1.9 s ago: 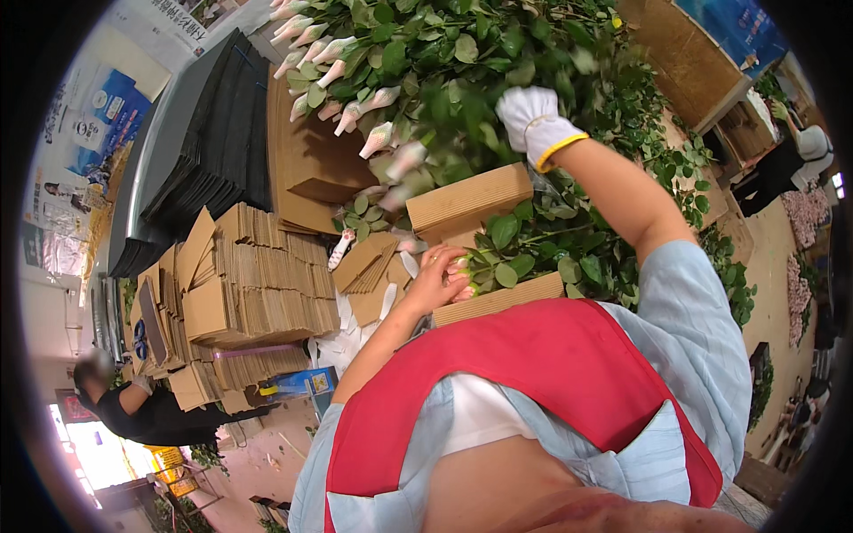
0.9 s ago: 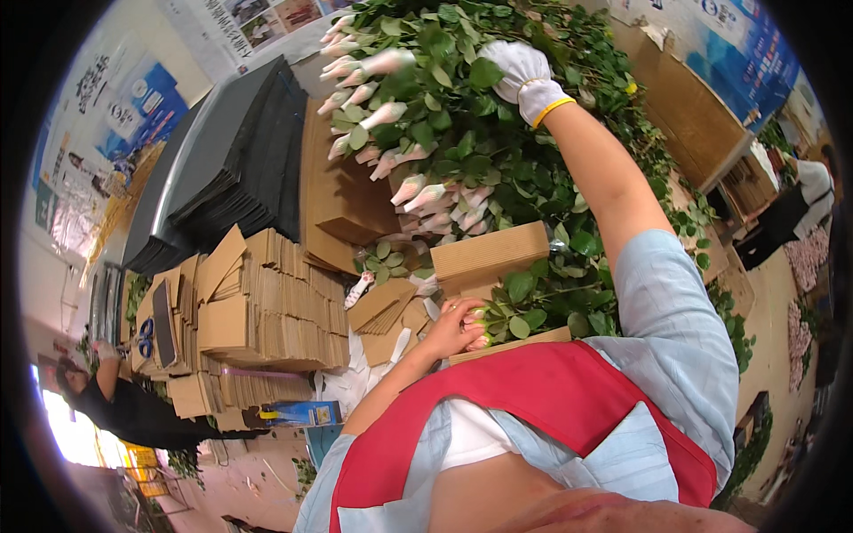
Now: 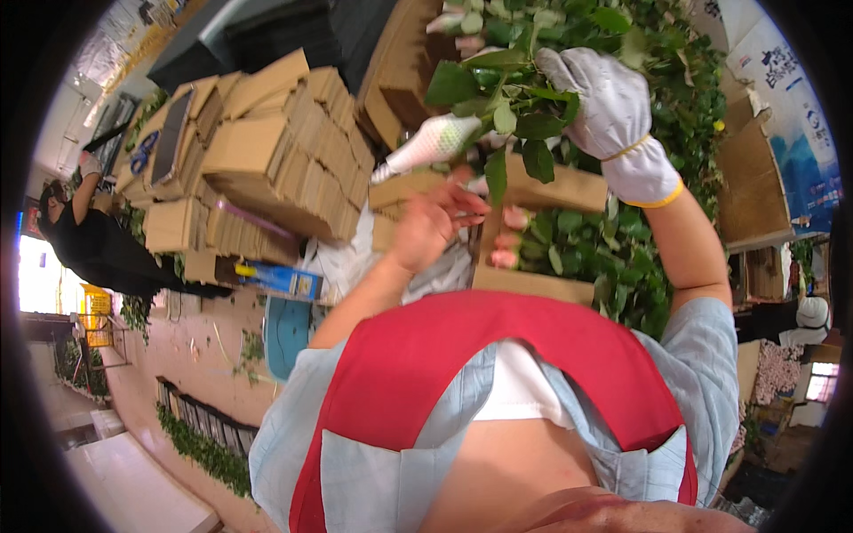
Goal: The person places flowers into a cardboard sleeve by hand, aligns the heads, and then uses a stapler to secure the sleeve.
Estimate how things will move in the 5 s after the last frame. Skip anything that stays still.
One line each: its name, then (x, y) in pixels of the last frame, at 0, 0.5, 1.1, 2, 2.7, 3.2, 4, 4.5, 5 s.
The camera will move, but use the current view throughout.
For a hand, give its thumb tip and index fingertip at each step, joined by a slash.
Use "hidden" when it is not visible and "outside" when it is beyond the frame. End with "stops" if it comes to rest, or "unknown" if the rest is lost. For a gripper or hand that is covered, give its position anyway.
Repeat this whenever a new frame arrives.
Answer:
pink rose with leafy stem: (513, 107) (552, 179) (615, 200) (579, 197) (549, 214) stops
white mesh bud cover: (429, 144) (464, 187) hidden hidden hidden hidden hidden hidden hidden
left hand: (416, 198)/(470, 180) (429, 161)/(456, 156) (518, 246)/(526, 223) (508, 247)/(516, 235) (510, 251)/(519, 229) (512, 253)/(521, 228) (509, 266)/(519, 238) stops
right hand: (567, 98)/(551, 52) (602, 178)/(591, 145) (643, 228)/(652, 198) (536, 232)/(542, 227) (539, 219)/(543, 212) (542, 227)/(543, 216) (534, 255)/(548, 249) (539, 246)/(553, 245) (527, 248)/(537, 242)

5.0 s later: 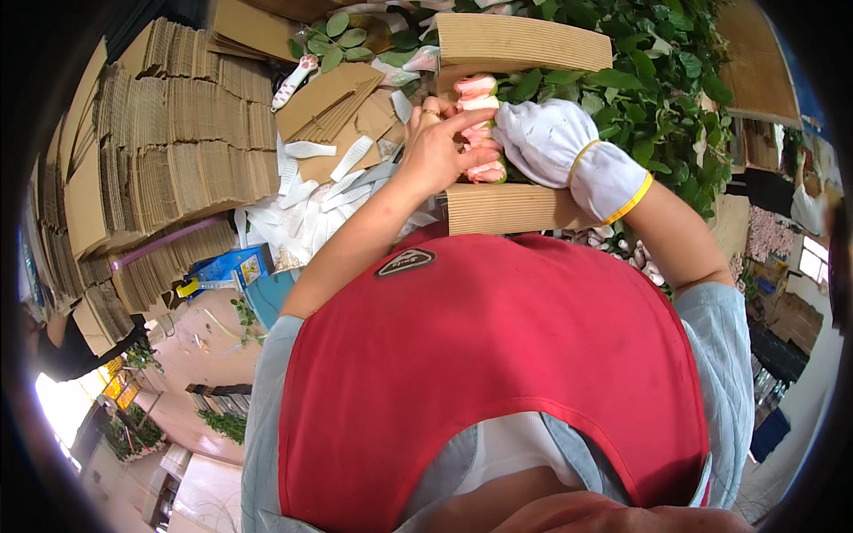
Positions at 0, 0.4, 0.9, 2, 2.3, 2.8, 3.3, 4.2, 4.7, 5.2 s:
corrugated cardboard sleeve: (522, 127) (522, 127) (522, 127) (522, 127) (522, 127) (500, 150) (526, 139) (513, 126) (509, 116) (514, 125)
small cardboard divider: (324, 97) (324, 97) (331, 97) (498, 135) (482, 121) (480, 134) hidden hidden hidden hidden
gray metal stapler: (363, 180) (363, 180) (363, 180) (363, 180) (363, 180) (363, 180) (363, 180) (363, 180) (363, 180) (296, 257)
left hand: (491, 158)/(487, 116) (368, 120)/(354, 105) (332, 119)/(328, 99) (456, 139)/(451, 115) (471, 175)/(493, 122) (454, 158)/(470, 124) (460, 158)/(486, 126) (497, 134)/(502, 102) (375, 191)/(367, 179) (319, 271)/(298, 264)
right hand: (504, 132)/(516, 123) (545, 137)/(539, 112) (545, 173)/(540, 121) (522, 156)/(540, 147) (512, 155)/(533, 153) (507, 83)/(510, 62) (497, 213)/(494, 188) (626, 140)/(638, 103) (472, 117)/(484, 92) (482, 110)/(494, 93)

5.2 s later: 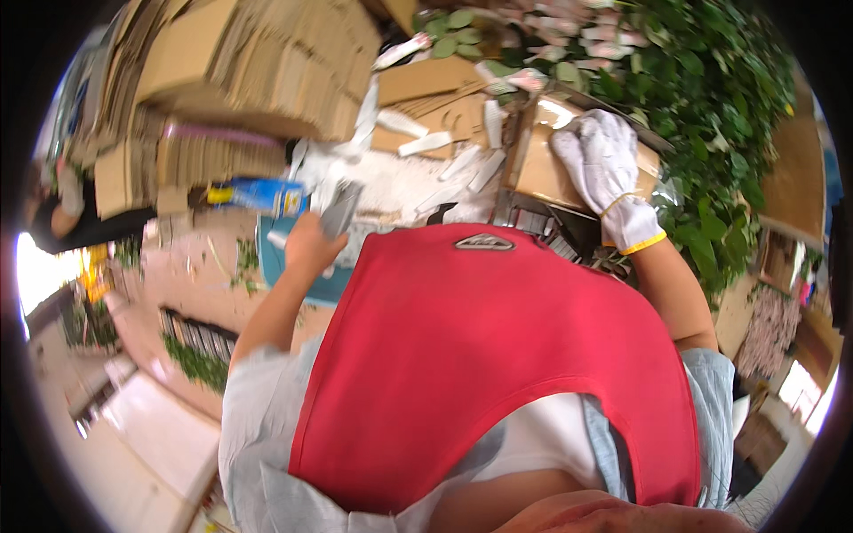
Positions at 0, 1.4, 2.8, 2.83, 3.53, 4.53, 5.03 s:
gray metal stapler: (340, 211) (487, 201) (584, 101) (579, 100) (660, 198) (470, 194) (415, 184)
left hand: (352, 234)/(333, 220) (452, 205)/(476, 175) (590, 132)/(592, 128) (600, 132)/(599, 126) (589, 168)/(616, 160) (356, 235)/(333, 212) (373, 220)/(368, 199)
right hand: (562, 139)/(577, 130) (581, 130)/(573, 116) (626, 144)/(618, 115) (643, 146)/(639, 124) (676, 234)/(664, 188) (481, 218)/(477, 206) (423, 219)/(429, 202)

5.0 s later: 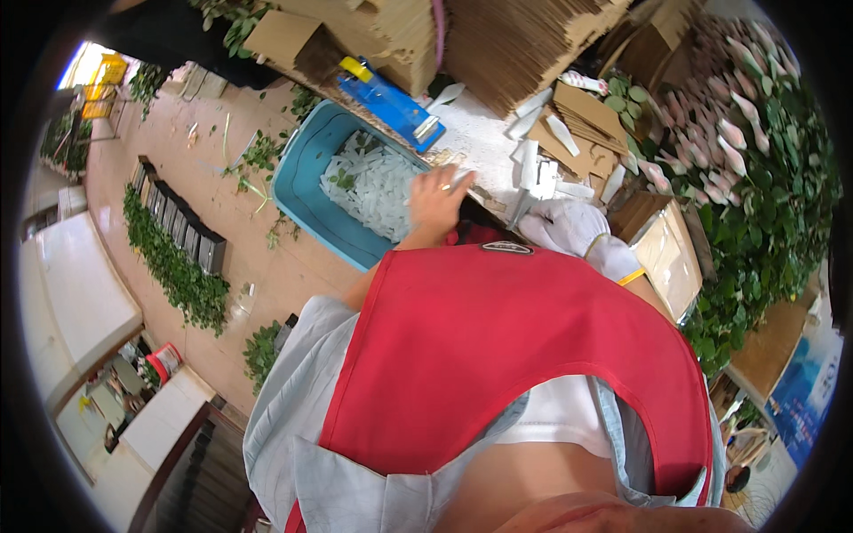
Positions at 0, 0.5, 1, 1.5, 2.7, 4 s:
left hand: (458, 193)/(471, 172) (437, 146)/(438, 135) (612, 202)/(624, 201) (681, 249)/(683, 249) (443, 135)/(437, 133) (588, 155)/(582, 165)
right hand: (530, 224)/(534, 213) (496, 188)/(494, 179) (609, 293)/(606, 280) (615, 307)/(612, 307) (460, 179)/(452, 182) (595, 222)/(596, 213)

